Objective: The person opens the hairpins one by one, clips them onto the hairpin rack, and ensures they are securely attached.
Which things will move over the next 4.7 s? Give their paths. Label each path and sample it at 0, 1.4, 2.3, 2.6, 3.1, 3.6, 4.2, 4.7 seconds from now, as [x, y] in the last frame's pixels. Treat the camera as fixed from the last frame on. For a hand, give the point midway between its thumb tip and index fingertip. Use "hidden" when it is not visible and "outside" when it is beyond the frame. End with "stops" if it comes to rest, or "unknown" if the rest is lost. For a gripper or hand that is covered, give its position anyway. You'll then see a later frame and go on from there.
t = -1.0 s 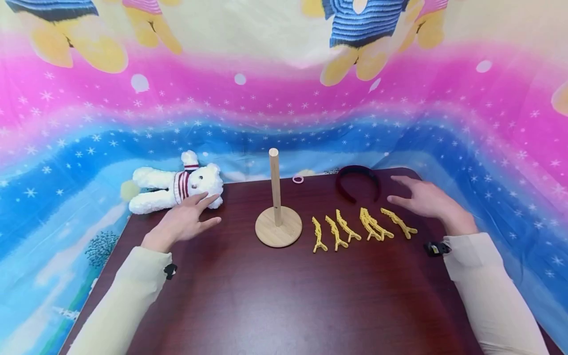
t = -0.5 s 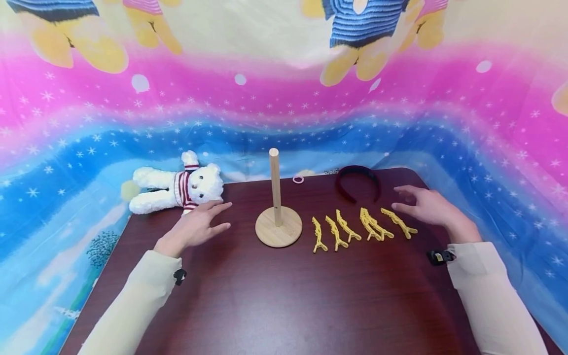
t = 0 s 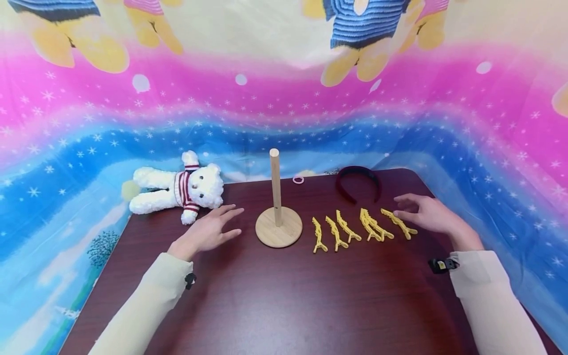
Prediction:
yellow hair clip: [399, 223] [398, 222] [398, 222] [398, 222] [399, 221] [399, 214] [386, 207] [371, 205]
left hand: [244, 221] [268, 240] [273, 243] stops
right hand: [398, 207] [407, 228] [409, 233] [410, 234] [412, 232] [412, 223] [400, 214] [384, 214]

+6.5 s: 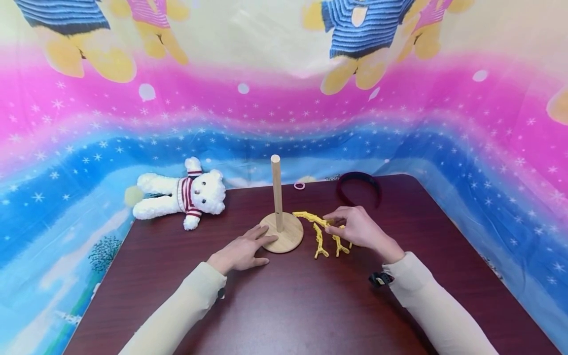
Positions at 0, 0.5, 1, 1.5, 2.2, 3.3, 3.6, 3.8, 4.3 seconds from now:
yellow hair clip: [312, 218] [303, 219] [293, 219] [286, 221] [283, 219] stops
right hand: [327, 226] [317, 226] [307, 227] [299, 227] stops

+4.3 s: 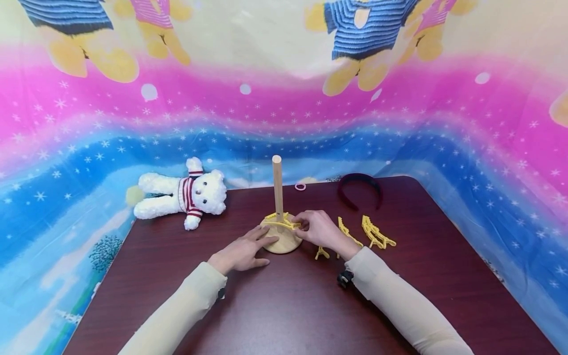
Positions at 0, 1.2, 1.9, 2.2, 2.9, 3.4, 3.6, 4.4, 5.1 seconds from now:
right hand: [295, 228] [307, 224] [322, 223] [333, 222] [359, 223] [379, 227] [383, 229] [387, 240] [388, 243]

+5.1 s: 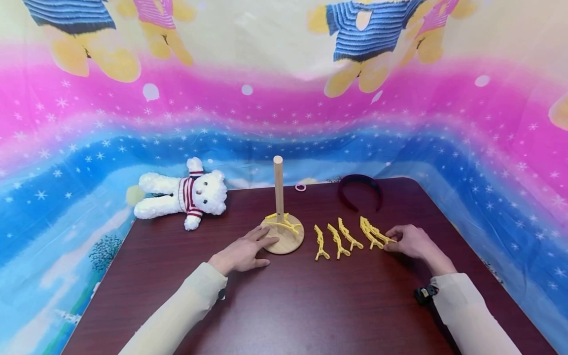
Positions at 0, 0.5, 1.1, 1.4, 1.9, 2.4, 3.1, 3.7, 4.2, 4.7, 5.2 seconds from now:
yellow hair clip: [379, 233] [379, 231] [379, 226] [370, 222] [356, 220] [341, 219] [318, 216] [302, 217] [291, 217] [285, 216] [282, 214]
right hand: [388, 244] [389, 244] [389, 234] [382, 230] [369, 227] [354, 226] [331, 225] [319, 222] [309, 221] [302, 218] [297, 217]

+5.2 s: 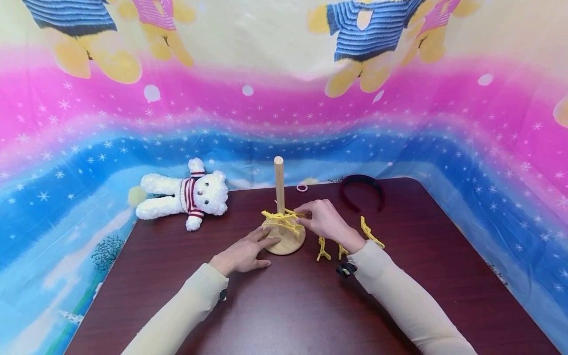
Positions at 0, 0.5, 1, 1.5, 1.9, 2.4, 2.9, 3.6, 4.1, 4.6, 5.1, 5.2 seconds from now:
right hand: [298, 217] [297, 216] [299, 217] [307, 217] [315, 218] [330, 220] [344, 224] [369, 231] [375, 237] [376, 243] stops

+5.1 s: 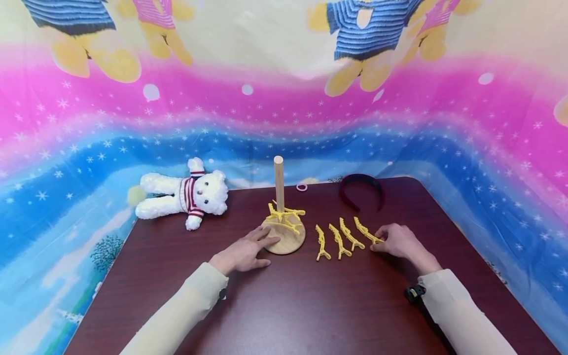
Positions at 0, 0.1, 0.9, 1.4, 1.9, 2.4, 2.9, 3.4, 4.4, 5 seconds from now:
yellow hair clip: [367, 232] [366, 232] [366, 230] [363, 225] [352, 218] [338, 213] [326, 209] [318, 207] [297, 207] [285, 207]
right hand: [376, 245] [377, 246] [377, 239] [374, 232] [363, 225] [351, 222] [341, 217] [333, 213] [309, 209] [301, 208]

